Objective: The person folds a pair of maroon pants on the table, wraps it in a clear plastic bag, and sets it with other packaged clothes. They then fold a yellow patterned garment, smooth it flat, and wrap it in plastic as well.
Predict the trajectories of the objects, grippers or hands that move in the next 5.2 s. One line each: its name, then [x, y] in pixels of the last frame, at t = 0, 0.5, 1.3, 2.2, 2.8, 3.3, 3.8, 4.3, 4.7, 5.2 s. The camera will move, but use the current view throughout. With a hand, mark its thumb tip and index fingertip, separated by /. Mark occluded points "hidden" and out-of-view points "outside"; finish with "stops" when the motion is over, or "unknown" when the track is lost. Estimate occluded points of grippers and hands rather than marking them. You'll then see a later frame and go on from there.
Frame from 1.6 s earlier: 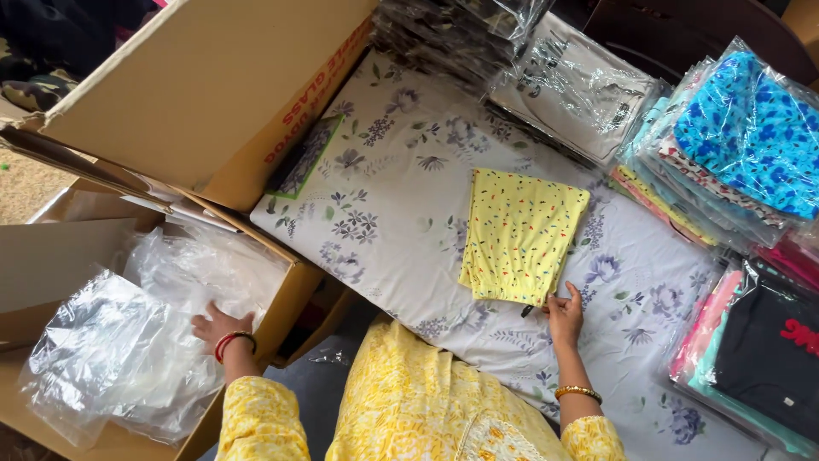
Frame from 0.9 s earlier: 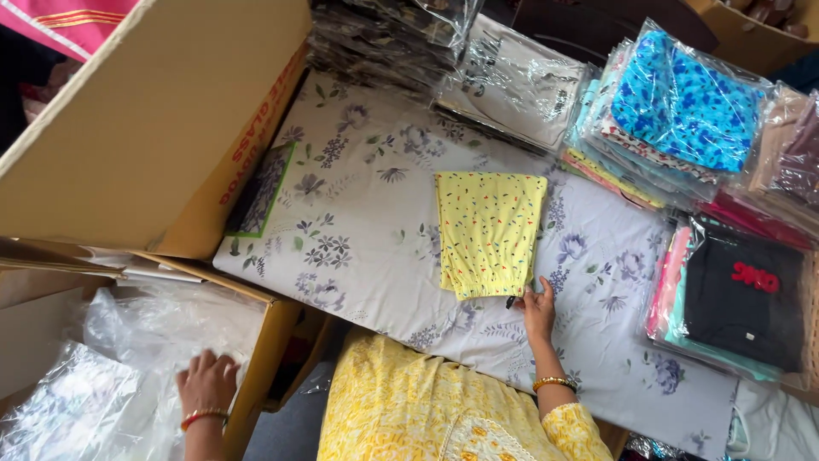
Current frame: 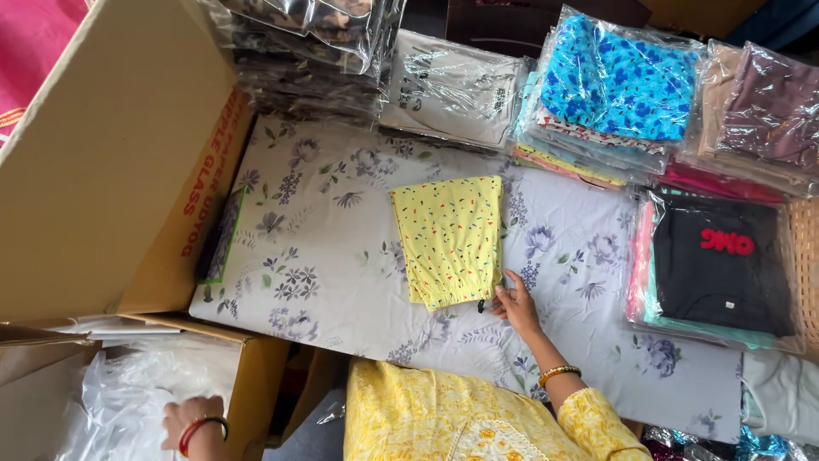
clear plastic bag: [160, 403] [310, 257] [369, 267] [361, 258] [361, 258] [361, 258] [361, 258] [361, 258] [361, 258] [361, 236]
clear plastic bag: hidden hidden hidden hidden hidden hidden hidden [129, 367] [460, 283] [499, 304]
left hand: [210, 399]/[196, 406] [406, 291]/[399, 290] [340, 287]/[328, 280] [306, 314]/[296, 305] outside [226, 427]/[207, 422] outside [213, 376]/[212, 355] [387, 289]/[388, 278] [338, 262]/[298, 240]
right hand: [498, 287]/[507, 271] [503, 285]/[514, 270] [436, 313]/[447, 267] [428, 286]/[438, 264] [440, 276]/[454, 246] [442, 283]/[449, 255] [454, 265]/[460, 243] [450, 289]/[453, 260] [515, 273]/[525, 274] [529, 271]/[527, 266]

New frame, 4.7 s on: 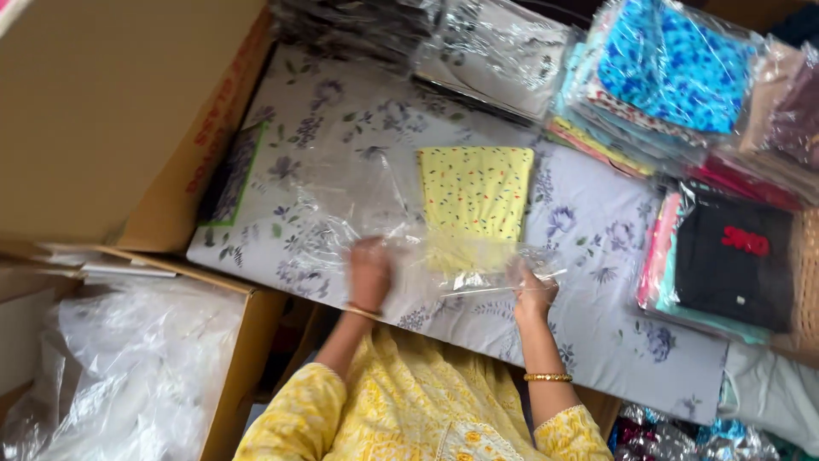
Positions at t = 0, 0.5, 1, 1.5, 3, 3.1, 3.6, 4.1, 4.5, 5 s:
yellow patterned garment: [473, 207] [473, 207] [473, 207] [473, 207] [483, 216] [482, 215] [505, 235] [501, 218] stops
clear plastic bag: [362, 205] [365, 202] [181, 349] hidden hidden hidden hidden hidden hidden hidden
clear plastic bag: [463, 265] [495, 290] [487, 275] [476, 254] [443, 217] [441, 214] [438, 210] [431, 198] [437, 190] [416, 139]
left hand: [387, 262]/[390, 251] [335, 225]/[294, 195] [131, 386]/[115, 371] unknown
right hand: [519, 262]/[528, 264] [532, 261]/[530, 256] [514, 233]/[520, 228] [504, 219]/[516, 208] [491, 255]/[497, 241] [495, 258]/[502, 240] [527, 273]/[537, 244] [464, 279]/[487, 238] [487, 279]/[503, 241] [490, 279]/[506, 244]

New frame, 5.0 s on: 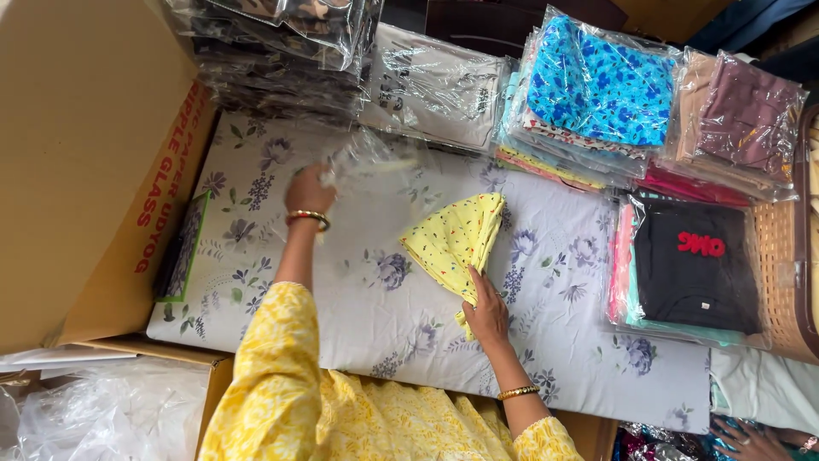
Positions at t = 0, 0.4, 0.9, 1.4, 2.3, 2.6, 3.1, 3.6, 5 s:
yellow patterned garment: [459, 247] [460, 250] [481, 255] [559, 259] [511, 292] [513, 290] [509, 284] [503, 287] [449, 282]
clear plastic bag: [369, 179] [344, 174] [355, 220] [350, 221] [357, 221] [363, 216] [354, 202] [363, 194] [362, 217]
left hand: [334, 194]/[328, 171] [299, 171]/[291, 154] [400, 309]/[392, 297] [398, 291]/[391, 253] [406, 255]/[404, 258] [410, 235]/[414, 224] [403, 213]/[413, 201] [366, 219]/[365, 226] [411, 267]/[404, 254]
right hand: [466, 303]/[474, 266] [465, 305]/[473, 268] [502, 294]/[504, 267] [591, 300]/[595, 263] [545, 333]/[538, 299] [543, 334]/[540, 302] [534, 333]/[532, 303] [525, 335]/[523, 305] [511, 321]/[498, 291]

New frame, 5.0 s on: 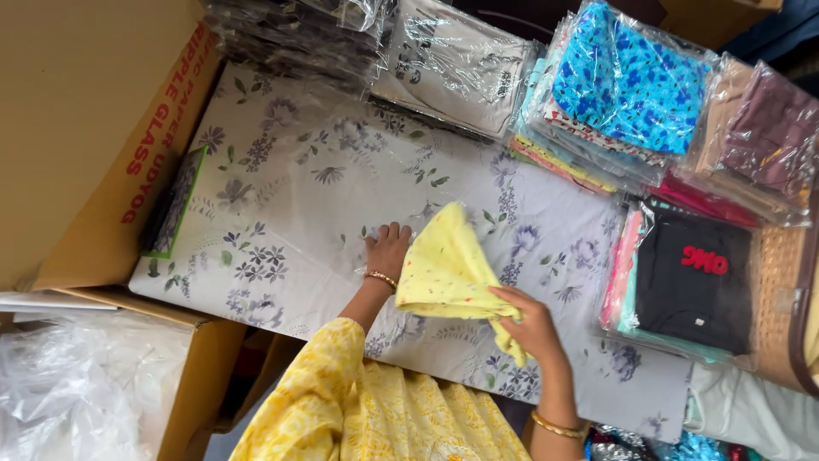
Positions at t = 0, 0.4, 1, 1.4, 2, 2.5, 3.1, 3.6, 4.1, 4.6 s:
yellow patterned garment: [450, 273] [441, 289] [411, 286] [407, 254] [408, 235] [419, 245] [424, 246] [413, 246] [415, 246] [405, 237]
clear plastic bag: [365, 192] [374, 198] [381, 211] [386, 221] [393, 222] [399, 229] [397, 225] [399, 226] [399, 224] [394, 218]
left hand: [407, 251]/[402, 237] [397, 245]/[405, 235] [394, 275]/[421, 242] [430, 296]/[462, 270] [429, 308]/[455, 286] [426, 316]/[449, 290] [437, 321]/[453, 300] [435, 327]/[449, 301] [424, 324]/[440, 299] [419, 357]/[429, 316]
right hand: [503, 320]/[494, 289] [488, 327]/[472, 295] [441, 326]/[426, 297] [439, 301]/[439, 280] [427, 286]/[431, 263] [431, 294]/[429, 274] [378, 265]/[371, 229] [365, 264]/[367, 231] [390, 271]/[392, 242] [396, 301]/[393, 271]

